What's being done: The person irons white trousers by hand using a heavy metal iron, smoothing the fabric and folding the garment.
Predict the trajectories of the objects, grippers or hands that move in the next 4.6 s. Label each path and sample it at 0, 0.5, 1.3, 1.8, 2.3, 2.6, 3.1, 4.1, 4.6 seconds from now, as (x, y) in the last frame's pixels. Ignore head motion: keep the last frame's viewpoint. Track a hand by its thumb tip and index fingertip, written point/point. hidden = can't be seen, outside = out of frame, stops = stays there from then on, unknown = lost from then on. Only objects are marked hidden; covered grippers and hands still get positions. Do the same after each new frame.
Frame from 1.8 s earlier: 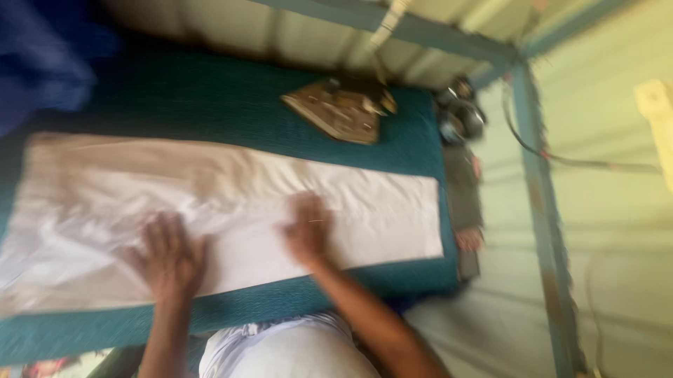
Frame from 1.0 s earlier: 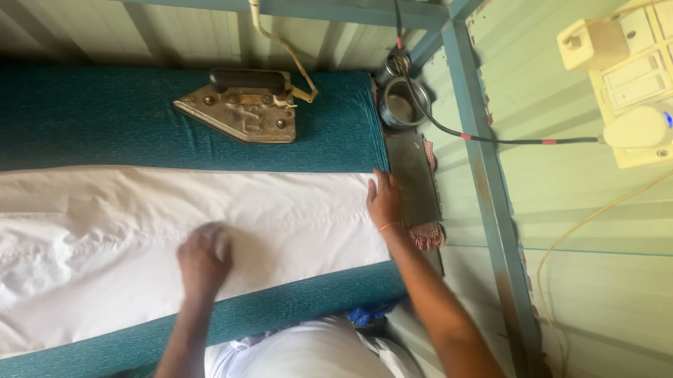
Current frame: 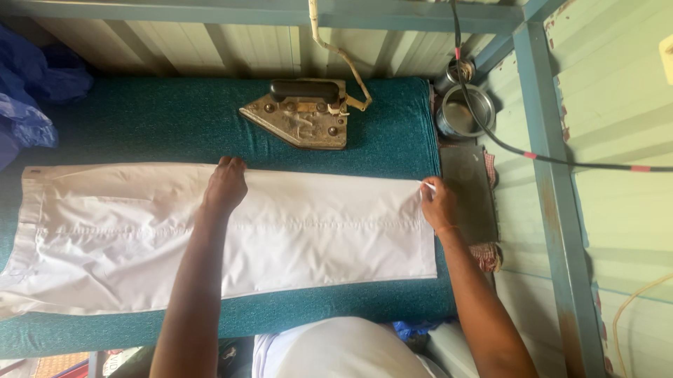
left hand: (239, 170)/(241, 169) (300, 219)/(281, 191) (120, 251)/(71, 259) (224, 253)/(227, 247) (219, 314)/(213, 305) (213, 321)/(215, 316) (230, 310)/(232, 306) (115, 335)/(118, 326) (72, 229)/(78, 211)
right hand: (423, 185)/(425, 183) (419, 208)/(426, 209) (377, 187)/(397, 164) (415, 230)/(429, 213) (452, 104)/(453, 101) (441, 107)/(443, 101) (437, 133)/(431, 161) (174, 233)/(172, 217) (196, 245)/(193, 214)

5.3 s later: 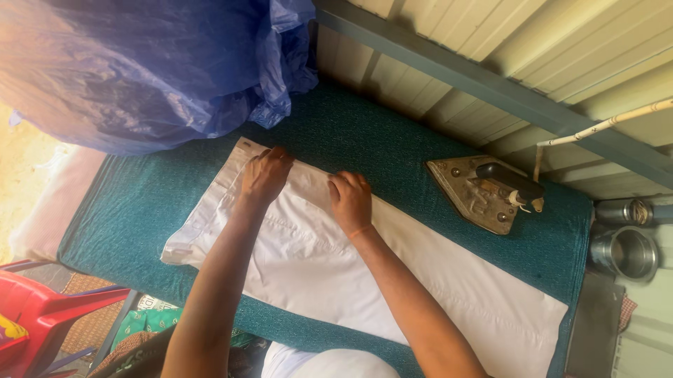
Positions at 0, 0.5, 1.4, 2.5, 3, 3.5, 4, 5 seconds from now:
white trousers: (352, 262) (351, 260) (351, 260) (359, 250) (364, 258) (362, 265) (361, 259) (345, 242)
left hand: (287, 163)/(290, 160) (286, 159)/(291, 158) (250, 137)/(247, 135) (260, 177)/(264, 155) (194, 256)/(179, 238) (173, 251)/(174, 235) (186, 246)/(169, 241) (260, 258)/(237, 227)
right hand: (330, 184)/(330, 177) (324, 175)/(321, 169) (335, 189)/(329, 175) (407, 256)/(422, 233) (315, 284)/(318, 252) (300, 283)/(300, 252) (300, 284)/(299, 252) (288, 294)/(288, 258)

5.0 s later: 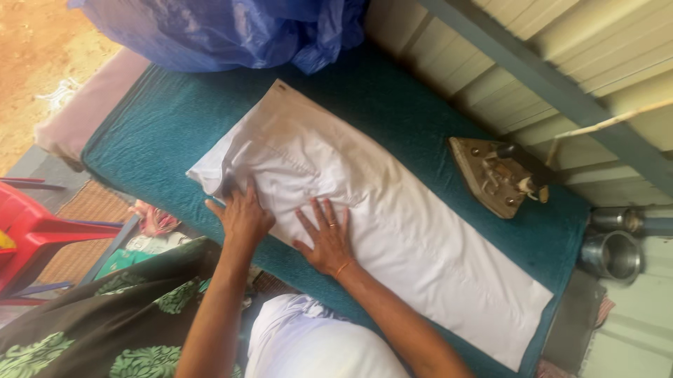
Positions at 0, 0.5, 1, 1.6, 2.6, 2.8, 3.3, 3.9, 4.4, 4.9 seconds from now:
heavy metal iron: (497, 174) (497, 174) (497, 174) (497, 174) (487, 175) (472, 215) (462, 277) (437, 223) (417, 188) (409, 177)
left hand: (273, 204)/(256, 169) (360, 219)/(354, 190) (374, 237)/(367, 211) (397, 231)/(393, 210) (406, 207)/(414, 179) (406, 205)/(416, 177) (395, 209)/(402, 190) (376, 181)/(393, 156) (355, 220)/(352, 194) (354, 233)/(351, 204)
right hand: (293, 244)/(298, 210) (348, 236)/(365, 211) (453, 282)/(469, 272) (523, 246)/(547, 231) (501, 147)/(492, 163) (489, 197)/(483, 210) (466, 283)/(471, 271) (443, 211)/(450, 212) (425, 161)/(432, 174) (499, 278)/(525, 264)

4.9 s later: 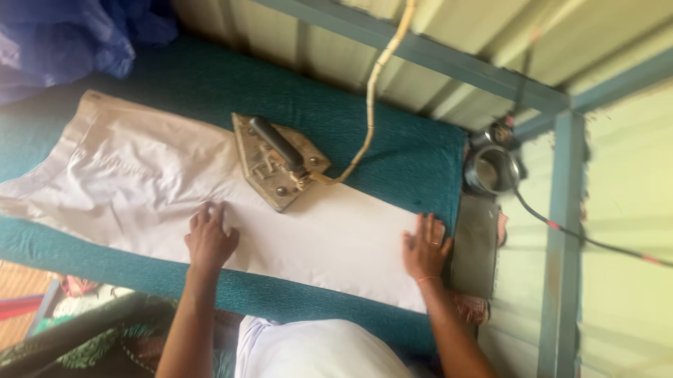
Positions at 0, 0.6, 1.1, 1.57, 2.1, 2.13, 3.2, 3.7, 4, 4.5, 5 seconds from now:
heavy metal iron: (276, 160) (282, 169) (323, 207) (348, 204) (343, 193) (341, 196) (285, 203) (269, 234) (276, 230) (325, 221) (395, 227)
left hand: (232, 232)/(222, 203) (281, 162)/(287, 150) (323, 199)/(317, 199) (352, 203)/(360, 175) (310, 292)/(314, 279) (310, 293)/(314, 280) (179, 253)/(187, 261) (259, 241)/(249, 238) (283, 238)/(271, 228) (340, 227)/(337, 218) (410, 237)/(412, 231)
right hand: (398, 231)/(418, 210) (402, 238)/(419, 218) (407, 235)/(423, 216) (376, 208)/(385, 185) (337, 169)/(354, 170) (337, 172)/(354, 174) (282, 183)/(283, 198) (301, 245)/(305, 235) (413, 251)/(434, 241) (410, 231)/(428, 216) (424, 285)/(437, 287)

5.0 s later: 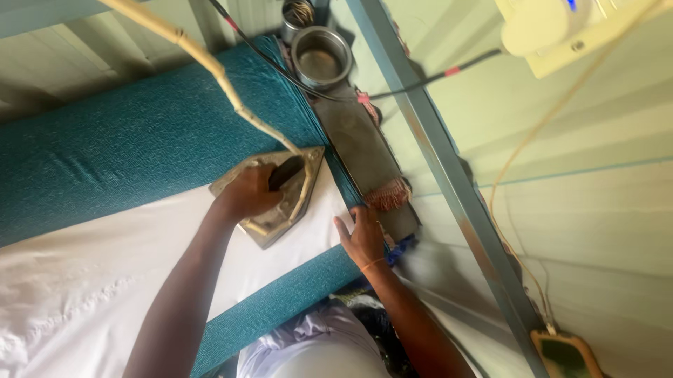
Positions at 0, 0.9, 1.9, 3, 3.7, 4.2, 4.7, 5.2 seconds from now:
white trousers: (131, 283) (131, 283) (131, 283) (131, 283) (131, 283) (78, 298) (18, 354) (19, 366)
heavy metal iron: (270, 192) (319, 209) (293, 181) (253, 285) (73, 356) outside outside outside
left hand: (279, 197)/(281, 187) (335, 208)/(325, 207) (198, 269)/(152, 264) (135, 318)/(87, 329) outside outside outside outside
right hand: (337, 217)/(352, 209) (364, 238)/(368, 239) (285, 149)/(295, 165) (247, 287)/(244, 269) (62, 367)/(80, 343) outside/(52, 377) outside outside/(22, 373)

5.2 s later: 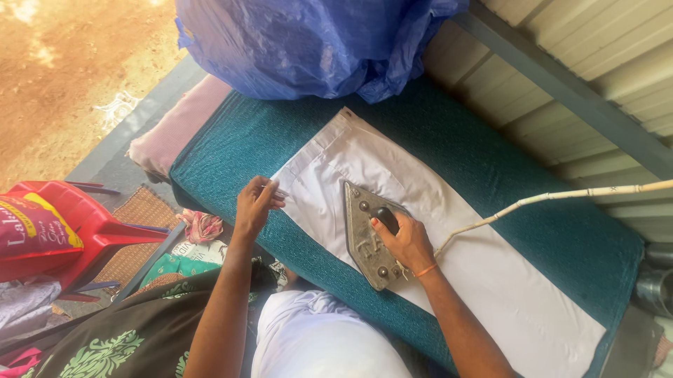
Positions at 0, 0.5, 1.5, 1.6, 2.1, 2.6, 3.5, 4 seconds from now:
white trousers: (431, 236) (435, 230) (427, 228) (421, 225) (429, 228) (416, 229) (415, 227) (409, 237)
heavy metal iron: (375, 231) (374, 231) (344, 215) (343, 214) (342, 217) (329, 204) (304, 190) (300, 172)
left hand: (275, 184)/(276, 182) (269, 187)/(264, 185) (265, 187)/(262, 186) (266, 187)/(262, 186) (270, 186)/(263, 189) (270, 188)/(264, 189) (268, 183)/(260, 188) (261, 179)/(256, 173)
right hand: (373, 221)/(386, 221) (373, 219)/(386, 219) (337, 200)/(348, 212) (336, 199)/(349, 213) (337, 204)/(346, 206) (322, 186)/(335, 201) (298, 171)/(314, 180) (293, 151)/(307, 156)

